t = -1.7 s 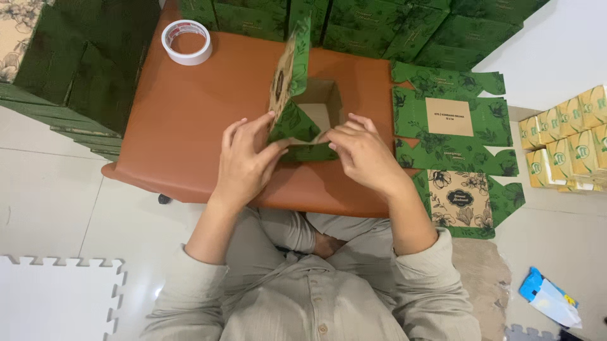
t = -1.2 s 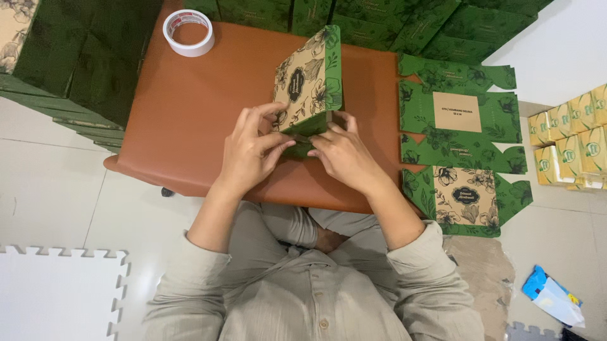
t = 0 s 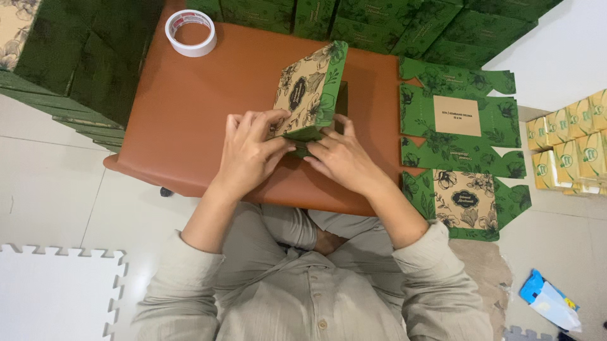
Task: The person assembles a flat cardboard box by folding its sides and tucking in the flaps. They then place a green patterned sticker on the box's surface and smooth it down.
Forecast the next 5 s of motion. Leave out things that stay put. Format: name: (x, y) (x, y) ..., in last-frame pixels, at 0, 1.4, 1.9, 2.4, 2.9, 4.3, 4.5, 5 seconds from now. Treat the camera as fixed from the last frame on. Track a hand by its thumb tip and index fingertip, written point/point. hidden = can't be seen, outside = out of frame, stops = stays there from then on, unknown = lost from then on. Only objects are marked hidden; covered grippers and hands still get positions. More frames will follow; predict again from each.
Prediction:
green cardboard box with tan floral lid: (311, 108) (315, 103) (302, 110) (301, 112) (308, 127) (304, 116) stops
left hand: (292, 147)/(286, 148) (278, 132)/(283, 135) (293, 157)/(271, 150) (283, 135)/(256, 119) (283, 145)/(259, 94) (275, 148)/(274, 136) (274, 148)/(275, 137) (274, 147)/(274, 144)
right hand: (308, 159)/(308, 148) (316, 157)/(314, 145) (349, 91)/(360, 35) (336, 95)/(342, 59) (330, 155)/(349, 109) (337, 147)/(332, 137) (335, 150)/(331, 140) (335, 146)/(331, 144)

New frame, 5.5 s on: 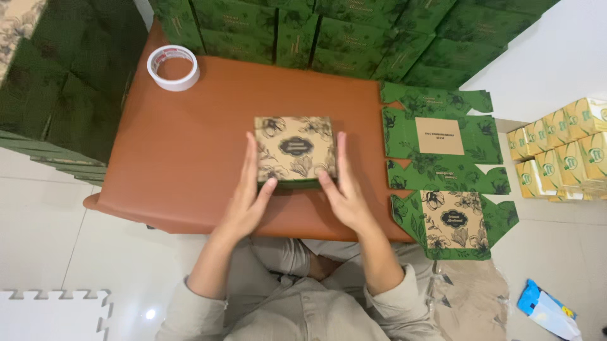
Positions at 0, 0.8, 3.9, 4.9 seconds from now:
left hand: (271, 178)/(253, 136) (272, 180)/(253, 138) (267, 188)/(275, 176) (294, 193)/(302, 185)
right hand: (322, 171)/(343, 134) (322, 180)/(329, 146) unknown

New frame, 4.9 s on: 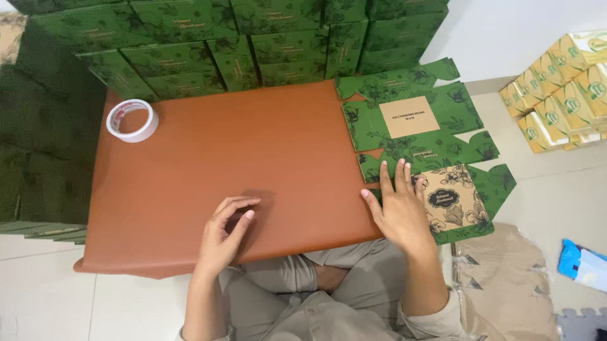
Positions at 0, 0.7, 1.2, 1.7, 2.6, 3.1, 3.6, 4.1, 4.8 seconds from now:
flat green and tan cardboard box blank: (424, 150) (424, 150) (422, 149) (423, 150) (423, 151) (424, 150) (401, 151) (232, 169) (224, 198)
left hand: (251, 212)/(259, 202) (249, 212)/(257, 203) (250, 212)/(257, 203) (249, 213)/(257, 204) (248, 215)/(256, 205) (248, 214)/(256, 204) (239, 214)/(232, 190) (163, 250)/(162, 242) (171, 260)/(152, 233)
right hand: (363, 191)/(383, 167) (372, 191)/(384, 180) (365, 196)/(377, 187) (374, 200)/(381, 190) (375, 212)/(374, 186) (395, 207)/(396, 183) (482, 237)/(478, 228) (318, 146)/(339, 117) (288, 257)/(278, 219)

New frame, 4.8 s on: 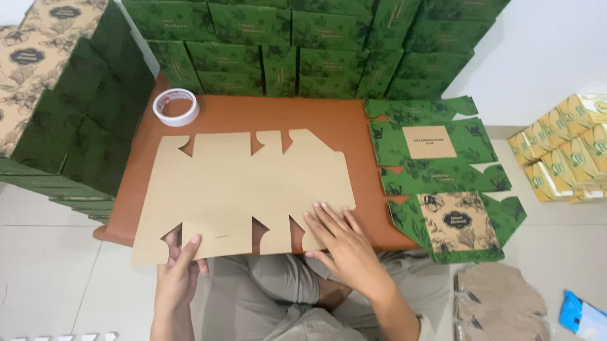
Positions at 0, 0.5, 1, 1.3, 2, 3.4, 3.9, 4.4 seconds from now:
flat green and tan cardboard box blank: (249, 192) (260, 182) (261, 190) (260, 188) (258, 189) (270, 182) stops
left hand: (196, 237)/(181, 210) (152, 234)/(102, 235) (307, 229)/(305, 225) (307, 217)/(303, 217) (305, 217)/(303, 209) (281, 264)/(287, 214) (283, 249)/(280, 213) (278, 228)/(280, 215)
right hand: (307, 254)/(304, 215) (328, 227)/(313, 215) (336, 234)/(318, 219) (322, 214)/(325, 206) (348, 213)/(340, 209) (307, 218)/(313, 182) (336, 217)/(330, 205) (317, 248)/(317, 208)

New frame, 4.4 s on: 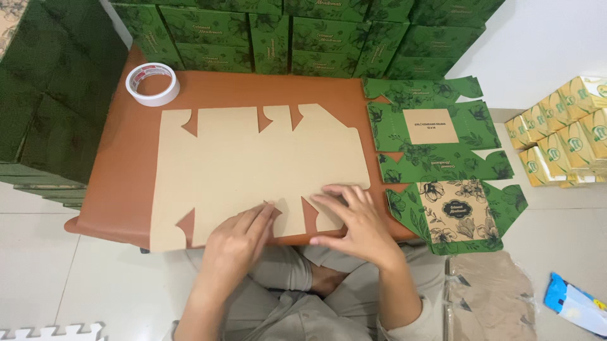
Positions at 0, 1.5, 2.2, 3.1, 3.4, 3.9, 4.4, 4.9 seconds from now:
left hand: (267, 220)/(270, 206) (281, 208)/(276, 207) (272, 205)/(271, 204) (260, 205)/(261, 185) (223, 253)/(225, 211) (190, 238)/(216, 211) (203, 213)/(202, 214) (207, 206)/(192, 195)
right hand: (310, 241)/(310, 198) (302, 205)/(304, 194) (304, 208)/(297, 207) (281, 218)/(273, 206) (275, 220)/(279, 186) (272, 228)/(261, 214) (256, 210)/(259, 207) (255, 216)/(248, 207)

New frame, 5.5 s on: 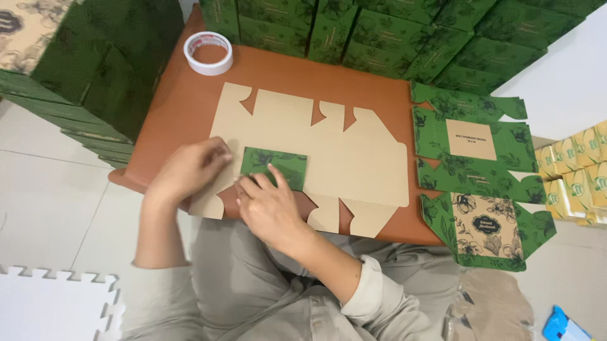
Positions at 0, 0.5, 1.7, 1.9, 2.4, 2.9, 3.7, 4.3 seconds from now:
flat green and tan cardboard box blank: (305, 156) (306, 158) (303, 156) (304, 155) (307, 156) (309, 160) (297, 181) (297, 201)
left hand: (224, 161)/(223, 157) (195, 200)/(204, 195) (198, 163)/(189, 167) (198, 164)/(191, 165) (201, 158)/(188, 156) (204, 192)/(201, 191) (340, 278)/(330, 283) (188, 256)/(217, 229)
right hand: (239, 201)/(238, 190) (234, 204)/(234, 187) (222, 208)/(227, 180) (217, 206)/(215, 178) (194, 266)/(179, 227) (348, 221)/(341, 203) (348, 283)/(338, 260) (398, 259)/(381, 259)

